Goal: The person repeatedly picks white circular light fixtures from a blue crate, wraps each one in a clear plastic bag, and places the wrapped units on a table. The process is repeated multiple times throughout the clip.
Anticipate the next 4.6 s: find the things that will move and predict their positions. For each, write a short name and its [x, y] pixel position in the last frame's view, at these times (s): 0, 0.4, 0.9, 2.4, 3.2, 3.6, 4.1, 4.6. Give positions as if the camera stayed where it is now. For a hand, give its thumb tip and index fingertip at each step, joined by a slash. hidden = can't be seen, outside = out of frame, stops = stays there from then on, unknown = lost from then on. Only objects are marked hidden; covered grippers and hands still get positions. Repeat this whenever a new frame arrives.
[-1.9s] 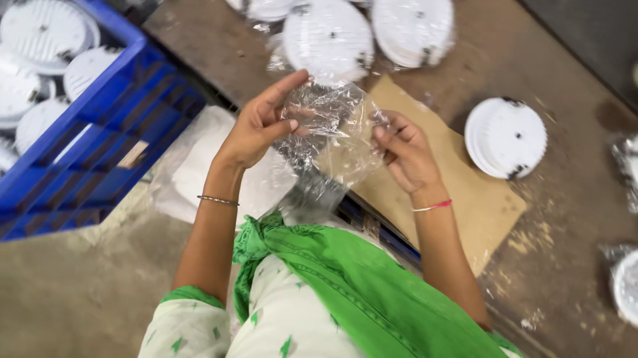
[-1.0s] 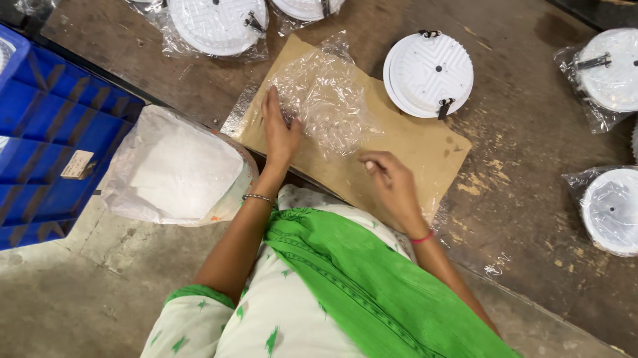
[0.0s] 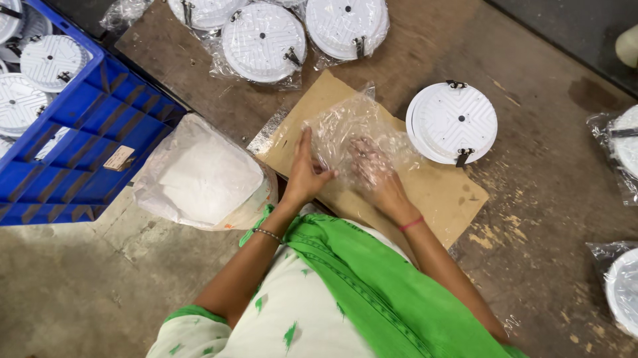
white round light fixture: [456, 120] [456, 120] [456, 120] [428, 202] [405, 189] [393, 177] [367, 162] [362, 157]
clear plastic bag: [357, 139] [344, 135] [347, 137] [340, 128] [343, 119] [362, 147] [358, 159] [362, 158]
left hand: [334, 172]/[304, 126] [306, 146]/[280, 108] [357, 128]/[347, 93] [382, 143]/[386, 136] [399, 172]/[408, 149] [414, 194]/[425, 173] [418, 225]/[433, 192] [369, 203]/[394, 181]
right hand: [354, 176]/[351, 156] [343, 168]/[359, 130] [362, 190]/[376, 157] [462, 221]/[462, 200] [424, 207]/[428, 187] [411, 201]/[419, 178] [410, 184]/[395, 176] [397, 188]/[401, 176]

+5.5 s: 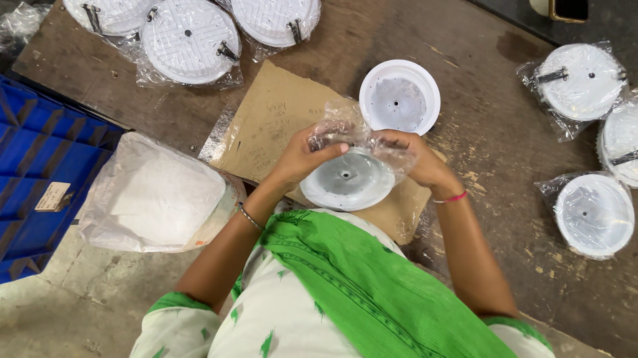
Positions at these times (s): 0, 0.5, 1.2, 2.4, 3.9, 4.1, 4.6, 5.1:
white round light fixture: [348, 180] [358, 192] [370, 203] [355, 198] [358, 199] [357, 199] [357, 195] [362, 125]
clear plastic bag: [357, 159] [357, 174] [373, 193] [361, 191] [360, 194] [359, 194] [359, 190] [358, 128]
left hand: [345, 150]/[350, 128] [353, 164]/[354, 146] [360, 168]/[376, 161] [362, 167]/[362, 157] [361, 179]/[363, 170] [361, 172]/[356, 157] [361, 167]/[365, 157] [313, 134]/[311, 116]
right hand: [377, 155]/[370, 140] [375, 169]/[383, 167] [380, 179]/[373, 165] [398, 191]/[377, 158] [376, 169]/[371, 165] [372, 170]/[371, 161] [379, 170]/[373, 152] [391, 104]/[395, 97]

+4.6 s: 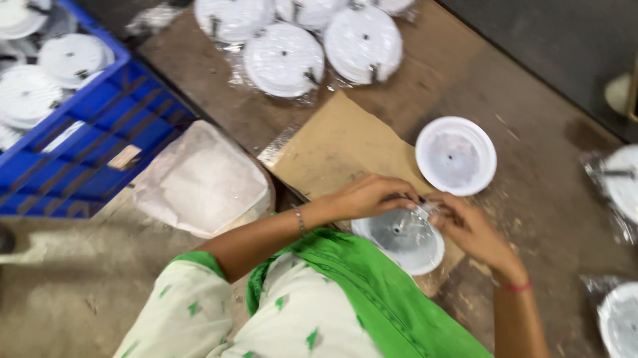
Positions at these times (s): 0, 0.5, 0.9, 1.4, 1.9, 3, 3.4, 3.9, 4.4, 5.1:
white round light fixture: [399, 235] [415, 169] [320, 82] outside [226, 2] [398, 179] [597, 306] outside outside outside
clear plastic bag: [402, 231] [411, 171] [319, 83] outside outside [394, 177] [591, 301] outside outside outside
left hand: [411, 209]/[416, 201] [372, 167]/[370, 149] [289, 81]/[287, 68] outside [225, 16]/[268, 23] [361, 151]/[369, 142] [439, 229]/[454, 203] [408, 214]/[419, 201] [401, 210]/[409, 204] [396, 196]/[402, 188]
right hand: [426, 216]/[424, 198] [452, 158]/[456, 153] [428, 155]/[422, 145] [399, 186]/[392, 180] [378, 187]/[371, 181] [419, 222]/[411, 204] [567, 345]/[598, 347] outside [573, 334]/[629, 330] [580, 334]/outside

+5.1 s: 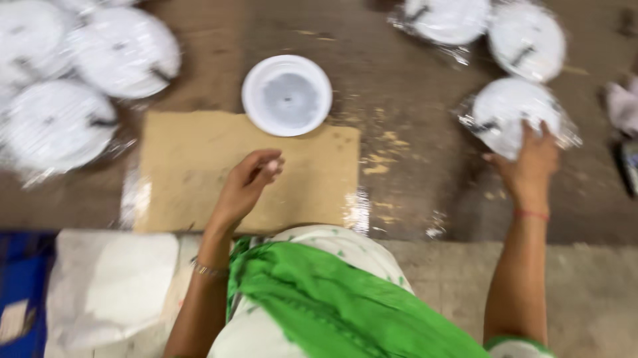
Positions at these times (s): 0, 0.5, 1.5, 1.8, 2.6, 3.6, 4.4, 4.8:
white round light fixture: [287, 95] [290, 92] [272, 110] [307, 119] [290, 138] stops
clear plastic bag: hidden hidden hidden hidden hidden [148, 191] [246, 156] [276, 173]
left hand: [272, 165]/[275, 153] [279, 111]/[262, 95] [119, 288]/[104, 289] [137, 286]/[129, 286] [230, 236]/[228, 243] [130, 219]/[108, 205] [182, 155]/[171, 151] [235, 140]/[230, 139]
right hand: [488, 156]/[525, 121] [327, 147]/[323, 122] [314, 122]/[311, 105] [324, 149]/[320, 136] [283, 239]/[284, 232] [178, 187]/[177, 166] [295, 119]/[298, 116] [294, 122]/[293, 119]

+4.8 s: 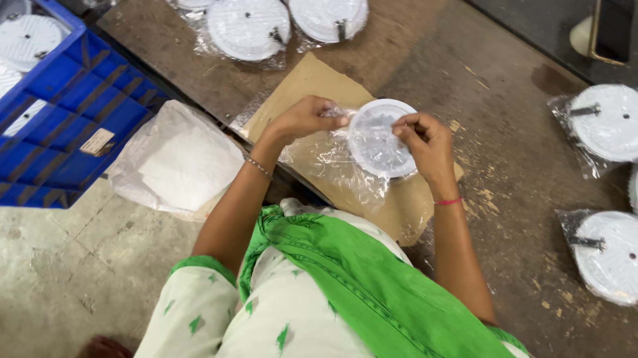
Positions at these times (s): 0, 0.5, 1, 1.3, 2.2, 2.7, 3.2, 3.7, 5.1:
white round light fixture: [386, 138] [386, 138] [386, 138] [388, 139] [431, 171] [428, 202] [417, 187] [398, 181] [417, 142]
clear plastic bag: [354, 159] [342, 132] [314, 126] [308, 115] [322, 139] [324, 149] [341, 158] [364, 131] [416, 149]
left hand: [343, 112]/[336, 110] [321, 97]/[312, 106] [287, 83]/[270, 81] [347, 130]/[319, 87] [369, 186]/[372, 137] [366, 163]/[369, 151] [383, 155]/[387, 145] [411, 164]/[417, 147] [392, 204]/[391, 200]
right hand: [399, 128]/[400, 125] [405, 151]/[400, 146] [375, 171]/[395, 128] [376, 186]/[377, 160] [463, 195]/[464, 181] [468, 222]/[461, 208] [448, 211]/[445, 196] [430, 203]/[428, 191] [426, 175]/[427, 163]

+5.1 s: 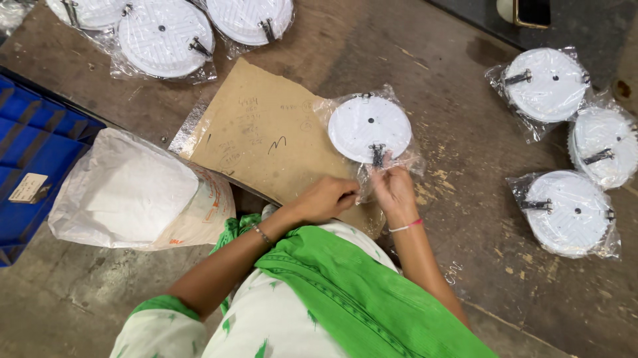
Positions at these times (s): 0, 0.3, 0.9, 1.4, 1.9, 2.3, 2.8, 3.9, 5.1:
white round light fixture: [370, 129] [362, 128] [357, 129] [342, 185] [349, 188] [352, 192] [361, 199] [379, 213] [379, 219]
clear plastic bag: [369, 137] [361, 134] [365, 136] [364, 154] [362, 160] [362, 173] [362, 179] [383, 206] [381, 216]
left hand: [353, 198]/[352, 193] [322, 186]/[328, 161] [357, 167]/[371, 163] [332, 124]/[334, 117] [340, 122]/[342, 106] [352, 135]/[356, 129] [348, 135]/[356, 115] [384, 207]/[383, 183] [382, 217]/[383, 185]
right hand: [384, 160]/[384, 147] [379, 168]/[391, 144] [402, 169]/[416, 158] [412, 156]/[405, 150] [383, 158]/[373, 146] [378, 164]/[369, 151] [373, 176]/[374, 168] [385, 186]/[372, 167] [392, 198]/[381, 177]

